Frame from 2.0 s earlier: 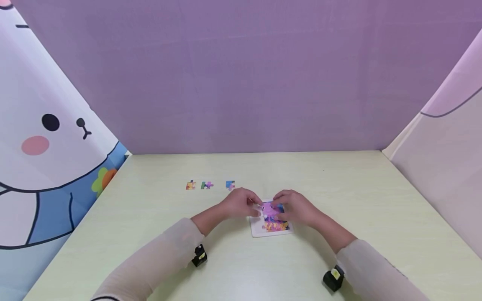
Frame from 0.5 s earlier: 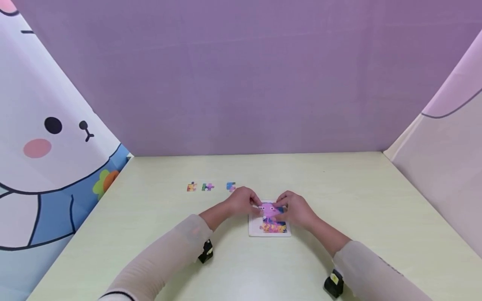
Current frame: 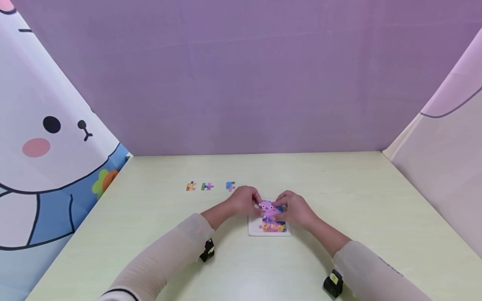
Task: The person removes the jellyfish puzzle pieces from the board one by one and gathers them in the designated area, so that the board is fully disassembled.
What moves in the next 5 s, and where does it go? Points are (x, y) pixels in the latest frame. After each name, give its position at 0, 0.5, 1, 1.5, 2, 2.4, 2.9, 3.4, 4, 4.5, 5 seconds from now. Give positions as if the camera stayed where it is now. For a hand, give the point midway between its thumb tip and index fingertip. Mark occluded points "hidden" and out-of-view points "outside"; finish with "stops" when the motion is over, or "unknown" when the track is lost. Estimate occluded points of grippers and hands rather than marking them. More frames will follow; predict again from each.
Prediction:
pink jellyfish face puzzle piece: (267, 207) (267, 207) (266, 206) (261, 205) (252, 204) (243, 202) (233, 203) (218, 202) (203, 200) (194, 199) (189, 198)
left hand: (260, 211) (263, 209) (260, 207) (256, 206) (247, 205) (239, 204) (228, 205) (212, 204) (197, 201) (188, 200) (185, 198)

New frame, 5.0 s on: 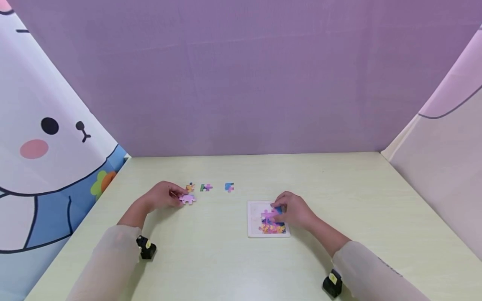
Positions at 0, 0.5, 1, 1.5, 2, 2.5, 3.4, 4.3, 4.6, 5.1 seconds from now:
left hand: (184, 200) (182, 200) (183, 196) (192, 190) (204, 188) (216, 189) (243, 204) (258, 215) (261, 219) (262, 221)

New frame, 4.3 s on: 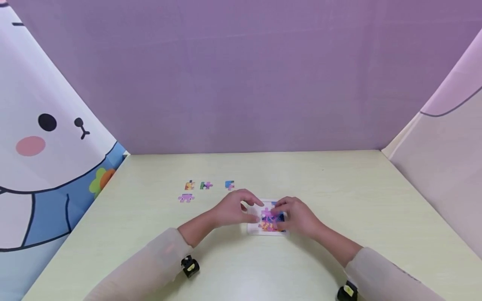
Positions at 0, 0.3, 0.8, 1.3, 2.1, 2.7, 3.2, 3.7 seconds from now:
pink and purple cross-shaped puzzle piece: (267, 217) (267, 217) (268, 217) (268, 217) (268, 214) (267, 214) (262, 214) (256, 214)

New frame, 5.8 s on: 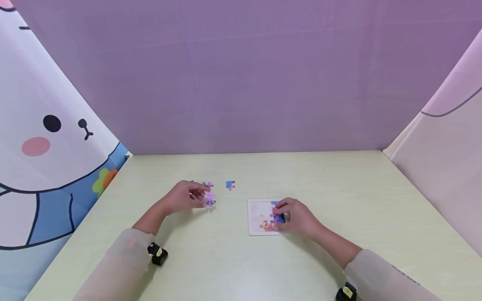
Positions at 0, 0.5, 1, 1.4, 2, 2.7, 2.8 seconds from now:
left hand: (207, 199) (202, 198) (201, 198) (203, 197) (210, 196) (224, 202) (226, 202)

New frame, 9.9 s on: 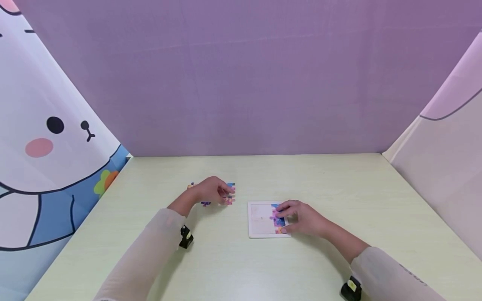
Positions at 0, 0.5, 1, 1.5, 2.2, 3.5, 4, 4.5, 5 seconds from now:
left hand: (228, 199) (233, 197) (239, 200) (247, 198) (260, 201) (269, 211) (270, 213) (271, 214) (275, 209)

